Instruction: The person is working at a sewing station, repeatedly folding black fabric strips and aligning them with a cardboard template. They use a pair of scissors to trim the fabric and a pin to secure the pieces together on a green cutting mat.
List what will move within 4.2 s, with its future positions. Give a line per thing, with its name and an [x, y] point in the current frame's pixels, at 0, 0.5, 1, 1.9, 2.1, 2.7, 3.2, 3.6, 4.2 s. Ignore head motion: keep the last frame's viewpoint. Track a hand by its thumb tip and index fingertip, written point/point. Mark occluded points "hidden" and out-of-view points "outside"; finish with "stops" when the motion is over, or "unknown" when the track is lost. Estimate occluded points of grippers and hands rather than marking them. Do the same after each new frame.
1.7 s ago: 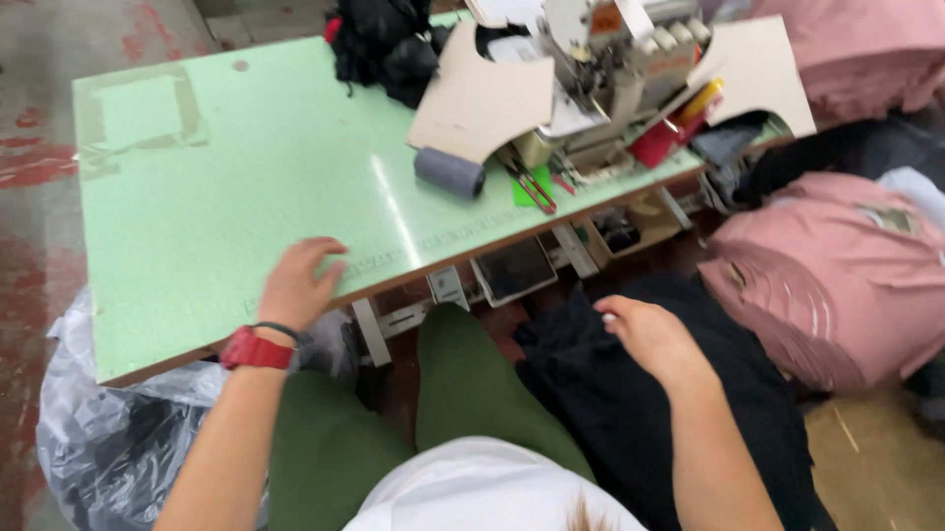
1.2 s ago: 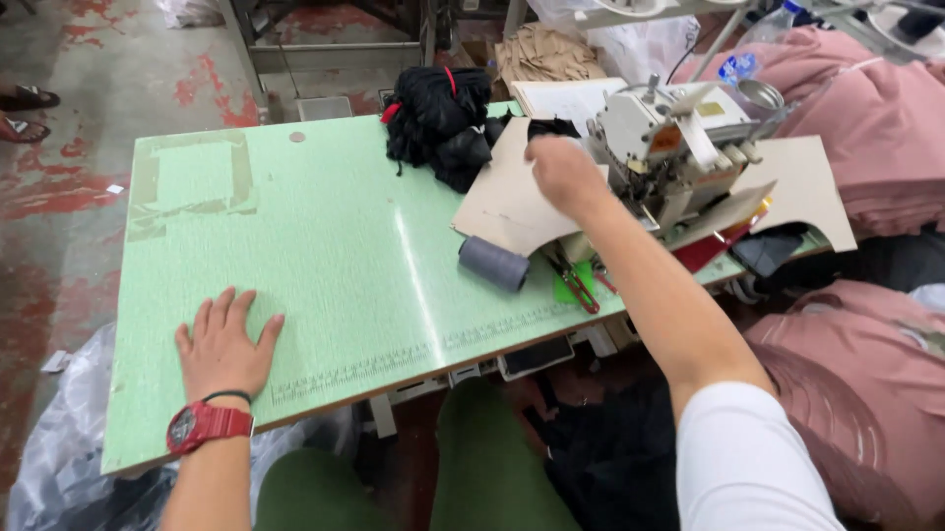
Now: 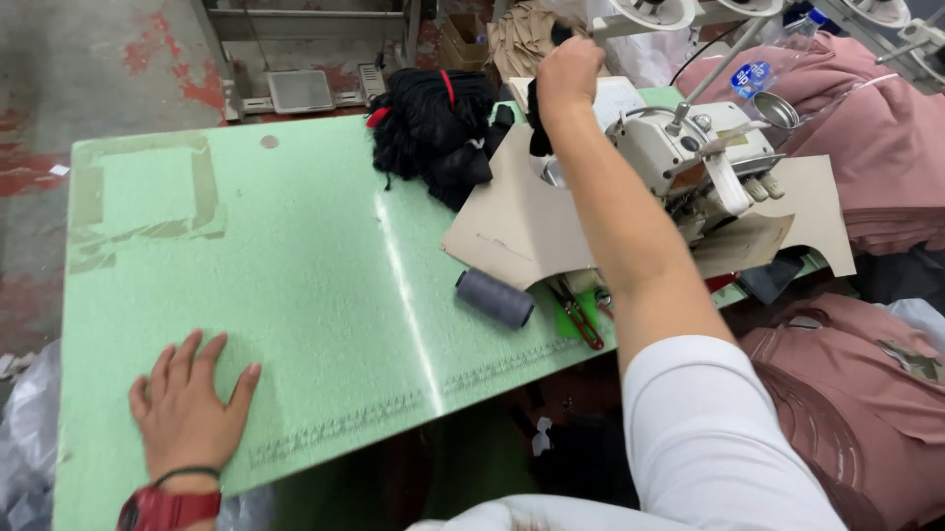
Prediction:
loose bunch of black fabric strips: [543, 103] [494, 137] [459, 181] [411, 241] stops
single black fabric strip: hidden hidden hidden [540, 125] [539, 122] [436, 157] [319, 413] [326, 414] [340, 445]
large curved cardboard pattern: [517, 218] [483, 207] [497, 240] stops
left hand: [256, 366]/[223, 339] [256, 366]/[222, 339] [252, 372]/[219, 344] [251, 361]/[224, 336] [252, 359]/[223, 334] [252, 369]/[220, 343] [312, 424]/[293, 393] [365, 474]/[345, 420] [301, 473]/[292, 470]
right hand: [569, 71]/[572, 77] [547, 106]/[550, 112] unknown

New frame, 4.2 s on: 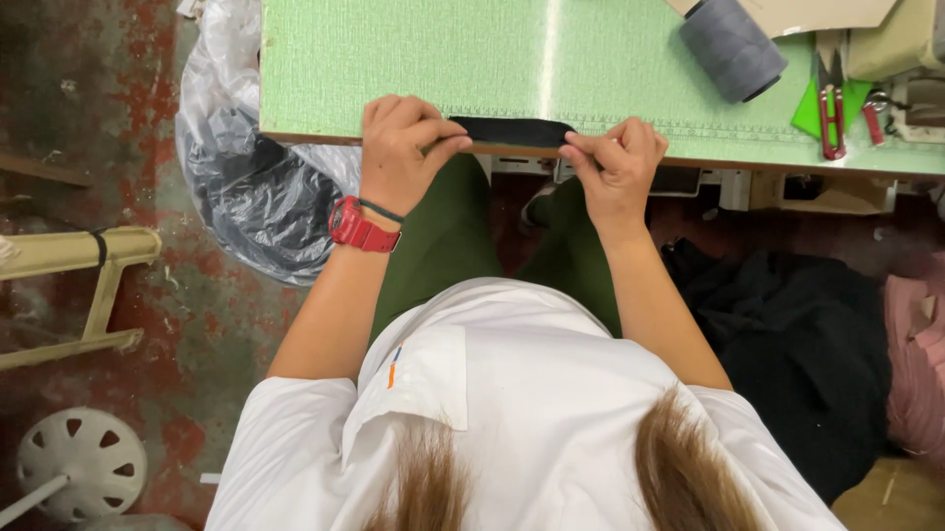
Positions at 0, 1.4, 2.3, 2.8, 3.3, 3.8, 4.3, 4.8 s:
single black fabric strip: [509, 131] [517, 129] [532, 129] [542, 121] [546, 115] [546, 117] [534, 105] [536, 106]
left hand: [471, 138]/[462, 134] [480, 118]/[461, 120] [526, 90]/[510, 83] [539, 76]/[524, 73] [547, 72]/[529, 69] [544, 74]/[526, 71] [498, 84]/[482, 90] [465, 109]/[490, 110]
right hand: [562, 148]/[568, 140] [572, 133]/[546, 111] [550, 182]/[551, 193] [560, 176]/[555, 187] [564, 177]/[558, 189] [565, 173]/[555, 183] [588, 121]/[598, 146] [582, 107]/[571, 104]

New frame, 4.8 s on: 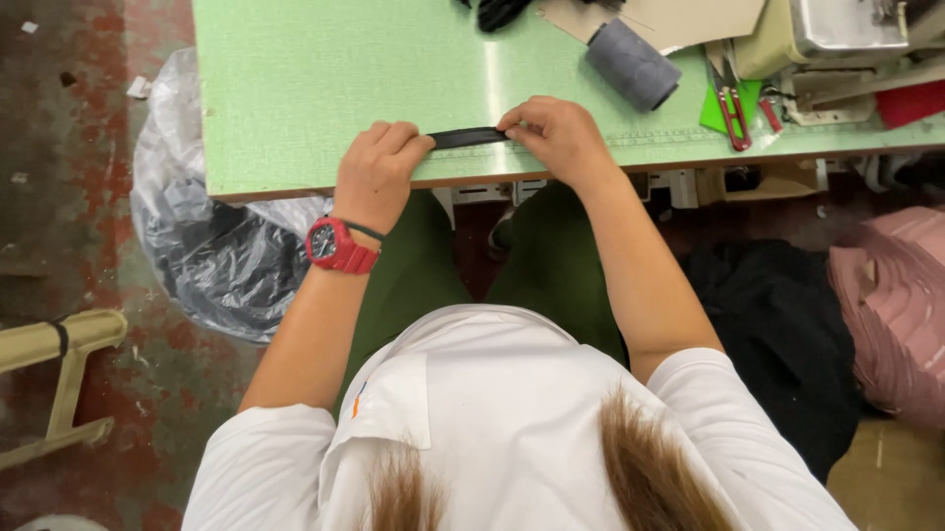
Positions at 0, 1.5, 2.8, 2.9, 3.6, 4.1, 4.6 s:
narrow cardboard template: hidden hidden [490, 112] [499, 108] [456, 141] [455, 141] [451, 131]
left hand: [404, 149]/[426, 146] [469, 201]/[457, 134] [464, 210]/[452, 144] stops
right hand: [511, 133]/[500, 132] [722, 46]/[710, 68] [527, 108]/[536, 125] [524, 114]/[529, 116] [504, 145]/[508, 117] [512, 139]/[536, 154] [488, 148]/[521, 165]

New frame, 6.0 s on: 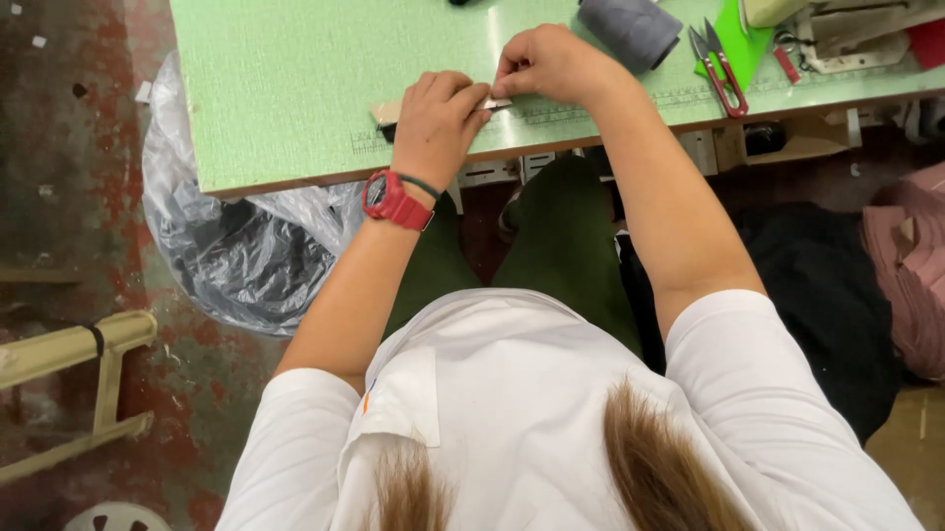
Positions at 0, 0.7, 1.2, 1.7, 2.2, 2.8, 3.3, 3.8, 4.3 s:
single black fabric strip: [443, 119] [445, 125] [441, 120] [439, 116] [434, 112] [425, 114] [425, 114] [430, 114] [412, 116]
small red marking pencil: hidden hidden hidden [541, 45] [522, 71] [497, 92] [490, 103] [495, 48] [479, 65]
left hand: [487, 112]/[486, 92] [480, 111]/[478, 97] [481, 112]/[480, 107] [471, 119]/[479, 103] [454, 117]/[478, 102] [450, 115]/[478, 98] [453, 116]/[476, 104] [451, 115]/[477, 107] [349, 120]/[350, 111]
right hand: [496, 92]/[506, 93] [504, 101]/[499, 99] [505, 100]/[504, 101] [545, 56]/[508, 34] [503, 84]/[504, 71] [489, 100]/[486, 101] [488, 102]/[494, 108] [492, 34]/[494, 43] [463, 59]/[466, 66]

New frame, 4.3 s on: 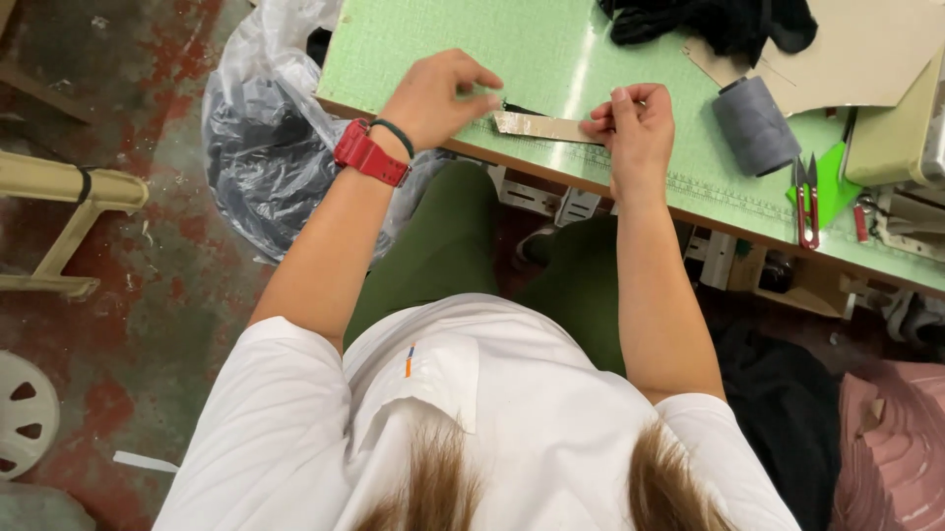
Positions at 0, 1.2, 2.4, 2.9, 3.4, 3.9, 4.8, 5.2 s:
single black fabric strip: [552, 119] [557, 118] [556, 121] [563, 124] [566, 117] [566, 117] [538, 95] [550, 91]
narrow cardboard template: [555, 128] [559, 110] [564, 116] [568, 115] [563, 111] [570, 86] [529, 35] [529, 35]
small red marking pencil: [632, 103] [617, 108] [532, 98] [526, 103] [608, 81] [621, 114] [584, 88] [510, 91]
left hand: [497, 96]/[498, 89] [523, 76]/[511, 79] [518, 82]/[511, 84] [515, 80]/[513, 83] [521, 85]/[512, 86] [528, 65]/[514, 70] [507, 80]/[505, 81] [503, 79]/[500, 83]
right hand: [622, 92]/[620, 98] [594, 97]/[598, 103] [534, 98]/[528, 98] [526, 100]/[525, 100] [601, 90]/[594, 85] [602, 102]/[600, 97] [564, 85]/[559, 82] [514, 90]/[510, 92]

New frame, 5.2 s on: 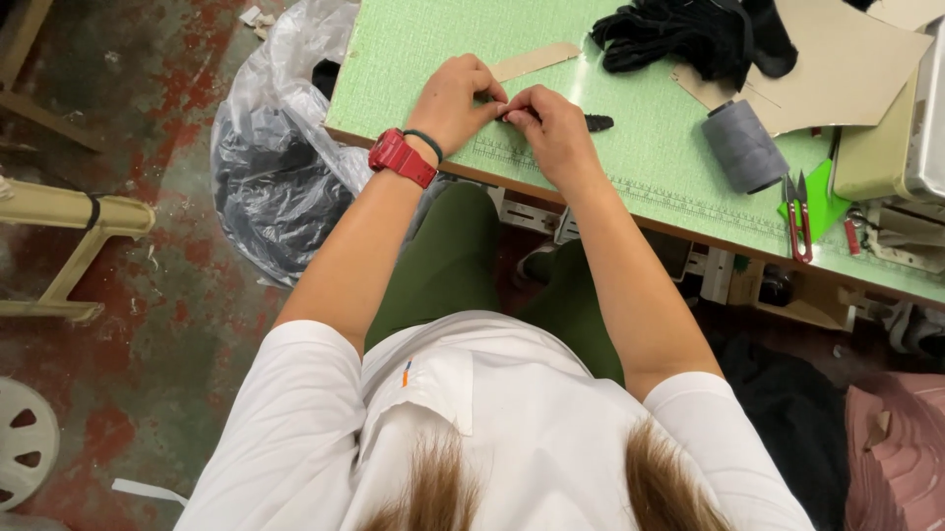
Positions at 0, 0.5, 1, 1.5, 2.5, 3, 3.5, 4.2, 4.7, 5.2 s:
single black fabric strip: [549, 114] [552, 116] [571, 125] [574, 143] [559, 147] [566, 145] [567, 145] [590, 148] outside outside
small red marking pencil: [511, 114] hidden hidden hidden [593, 143] [611, 108] [565, 140] [718, 137] stops
left hand: [504, 103]/[501, 106] [505, 102]/[501, 103] [527, 93]/[528, 98] [544, 130]/[542, 113] [527, 173]/[526, 149] [526, 175]/[525, 148] [525, 173]/[525, 149] [558, 199]/[580, 153] outside outside
right hand: [515, 113]/[511, 114] [522, 98]/[534, 113] [594, 148]/[606, 141] [608, 136]/[629, 149] [580, 144]/[577, 147] [593, 114]/[591, 117] [552, 138]/[554, 144] [708, 125]/[704, 143] [701, 123]/[702, 138] [711, 122]/[706, 127]

